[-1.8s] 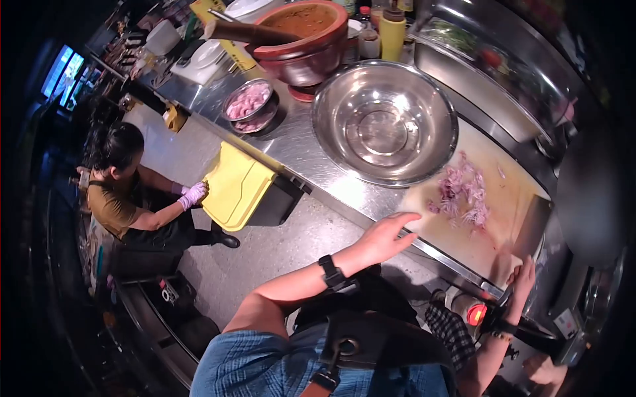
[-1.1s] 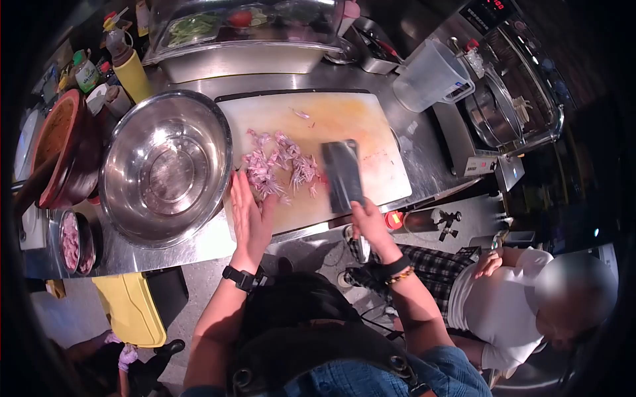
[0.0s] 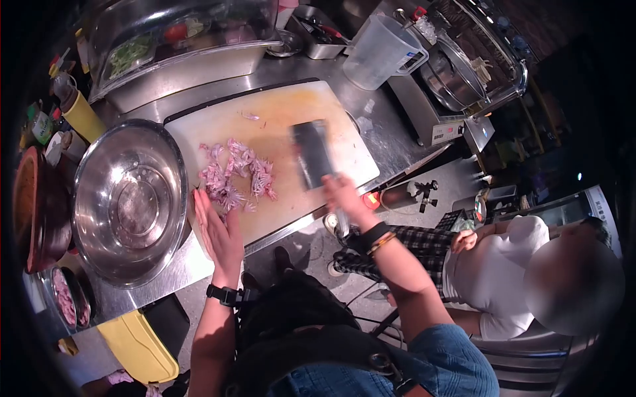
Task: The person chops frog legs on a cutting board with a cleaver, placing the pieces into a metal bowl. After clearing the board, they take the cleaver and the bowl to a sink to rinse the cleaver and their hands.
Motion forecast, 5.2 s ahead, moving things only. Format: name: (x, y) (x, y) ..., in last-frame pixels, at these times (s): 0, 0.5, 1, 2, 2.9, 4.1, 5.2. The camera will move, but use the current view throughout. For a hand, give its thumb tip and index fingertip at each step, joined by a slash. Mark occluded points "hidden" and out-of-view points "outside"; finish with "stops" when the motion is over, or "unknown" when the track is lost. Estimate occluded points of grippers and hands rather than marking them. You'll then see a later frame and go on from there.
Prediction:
steel cleaver: (314, 160) (318, 138) (371, 154) (322, 168) (308, 97) (244, 182) (311, 140)
chopped frog leg pieces: (236, 175) (236, 175) (236, 175) (236, 175) (236, 175) (225, 172) (126, 206)
left hand: (233, 209)/(201, 191) (231, 206)/(200, 190) (232, 207)/(203, 190) (230, 213)/(203, 193) (227, 195)/(200, 187) (254, 183)/(226, 168) (232, 183)/(216, 165)
right hand: (326, 178)/(324, 183) (329, 154)/(330, 161) (377, 168)/(375, 174) (331, 189)/(331, 198) (317, 106)/(319, 113) (262, 217)/(261, 217) (323, 158)/(324, 165)

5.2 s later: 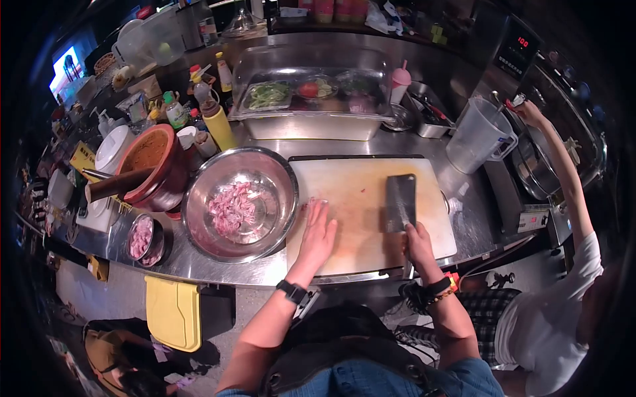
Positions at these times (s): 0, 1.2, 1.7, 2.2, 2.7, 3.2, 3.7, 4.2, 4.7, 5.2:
steel cleaver: (401, 207) (350, 216) (373, 205) (424, 244) (339, 217) (292, 197) (455, 244) (382, 228) (380, 214) (400, 196)
left hand: (331, 222)/(323, 205) (326, 223)/(320, 212) (322, 220)/(322, 212) (330, 223)/(325, 212) (341, 225)/(332, 205) (238, 198)/(231, 187) (249, 205)/(250, 186) (287, 209)/(284, 189) (325, 228)/(313, 213) (321, 227)/(308, 213)
right hand: (408, 225)/(407, 231) (365, 233)/(367, 237) (384, 222)/(384, 227) (423, 263)/(421, 265) (341, 259)/(340, 261) (297, 232)/(303, 228) (453, 260)/(451, 263) (395, 250)/(396, 254) (392, 234)/(393, 239) (410, 212)/(410, 217)

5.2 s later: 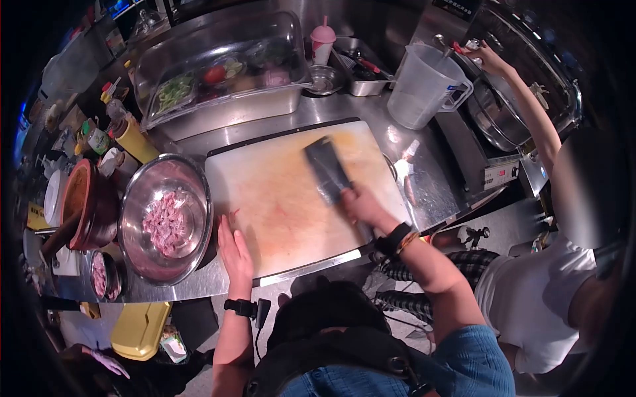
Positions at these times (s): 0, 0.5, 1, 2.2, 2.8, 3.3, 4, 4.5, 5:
steel cleaver: (329, 174) (370, 136) (299, 167) (259, 165) (351, 186) (357, 225) (377, 245) (368, 247) (348, 210)
left hand: (238, 231)/(224, 216) (232, 233)/(219, 219) (229, 236)/(217, 222) (218, 238)/(213, 228) (237, 235)/(227, 219) (231, 239)/(226, 222) stops
right hand: (343, 190)/(345, 196) (377, 144)/(378, 151) (325, 179)/(330, 181) (280, 174)/(288, 178) (362, 203)/(362, 208) (356, 247)/(357, 252) (375, 266)/(374, 265) (364, 265)/(365, 270) (350, 227)/(352, 231)

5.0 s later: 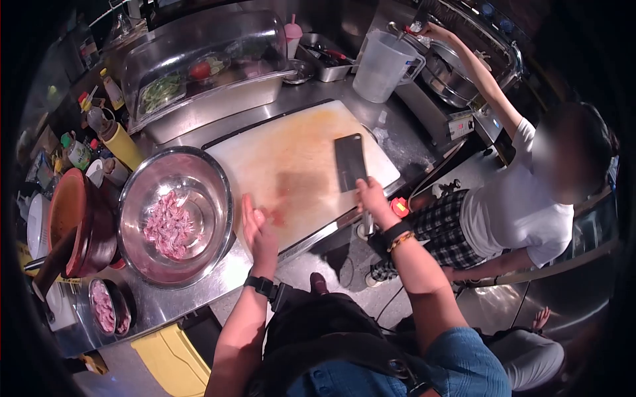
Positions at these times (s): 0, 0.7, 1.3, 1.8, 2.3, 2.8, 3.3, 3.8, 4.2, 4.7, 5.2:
steel cleaver: (351, 167) (334, 142) (365, 125) (296, 187) (323, 194) (280, 197) (179, 205) (256, 178) (365, 190) (269, 205) (331, 178)
left hand: (258, 211)/(248, 198) (255, 209)/(246, 197) (256, 210)/(248, 200) (254, 206)/(248, 196) (270, 202)/(258, 191) (276, 191)/(264, 172) (164, 203)/(156, 187) (175, 211)/(163, 193) (186, 207)/(181, 199) (187, 219)/(169, 199) (181, 234)/(169, 207)
right hand: (357, 180)/(358, 185) (345, 152)/(347, 158) (372, 136)/(373, 142) (317, 200)/(319, 201) (336, 213)/(338, 216) (293, 235)/(294, 236) (200, 225)/(197, 212) (271, 207)/(274, 214) (371, 208)/(369, 212) (284, 225)/(287, 231) (339, 195)/(340, 201)

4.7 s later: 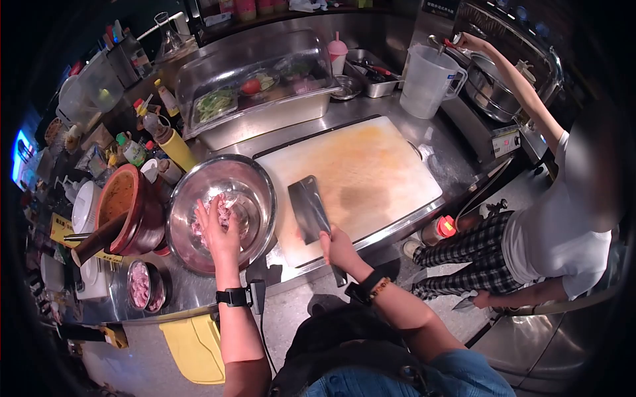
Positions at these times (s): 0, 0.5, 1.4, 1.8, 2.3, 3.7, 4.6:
steel cleaver: (310, 213) (372, 193) (353, 204) (364, 202) (363, 212) (298, 291) (415, 171)
large steel bowl: (222, 215) (222, 215) (222, 215) (222, 215) (221, 217) (300, 333) (294, 335)
chopped frog leg pieces: (213, 218) (213, 218) (213, 218) (213, 218) (213, 218) (295, 339) (288, 340)
left hand: (231, 218)/(217, 199) (224, 230)/(216, 206) (226, 211)/(227, 210) (216, 235)/(197, 219) (204, 265)/(210, 265) (323, 376)/(313, 371) (316, 379)/(306, 373)
right hand: (322, 233)/(325, 239) (378, 209)/(379, 215) (365, 223)/(366, 229) (376, 219)/(376, 224) (374, 229)/(374, 234) (324, 286)/(329, 282) (419, 184)/(422, 187)

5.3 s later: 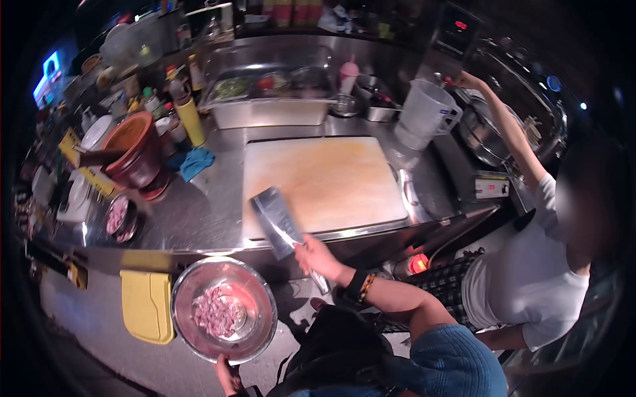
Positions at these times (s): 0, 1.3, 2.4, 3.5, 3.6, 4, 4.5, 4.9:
steel cleaver: (278, 225) (349, 144) (387, 177) (331, 167) (304, 184) (342, 151) (246, 234) (310, 147)
large steel bowl: (225, 310) (221, 318) (225, 312) (218, 320) (218, 318) (222, 317) (225, 311) (226, 312)
left hand: (225, 356)/(217, 348) (234, 367)/(238, 364) (224, 356)/(232, 355) (232, 360)/(235, 357) (233, 359)/(235, 355) (241, 359)/(242, 355) (244, 356)/(234, 351) (242, 356)/(232, 350)
right hand: (294, 244)/(297, 248) (353, 153)/(355, 156) (388, 192)/(389, 196) (342, 178)/(345, 183) (325, 191)/(328, 195) (349, 161)/(349, 165) (272, 238)/(278, 241) (314, 156)/(319, 159)

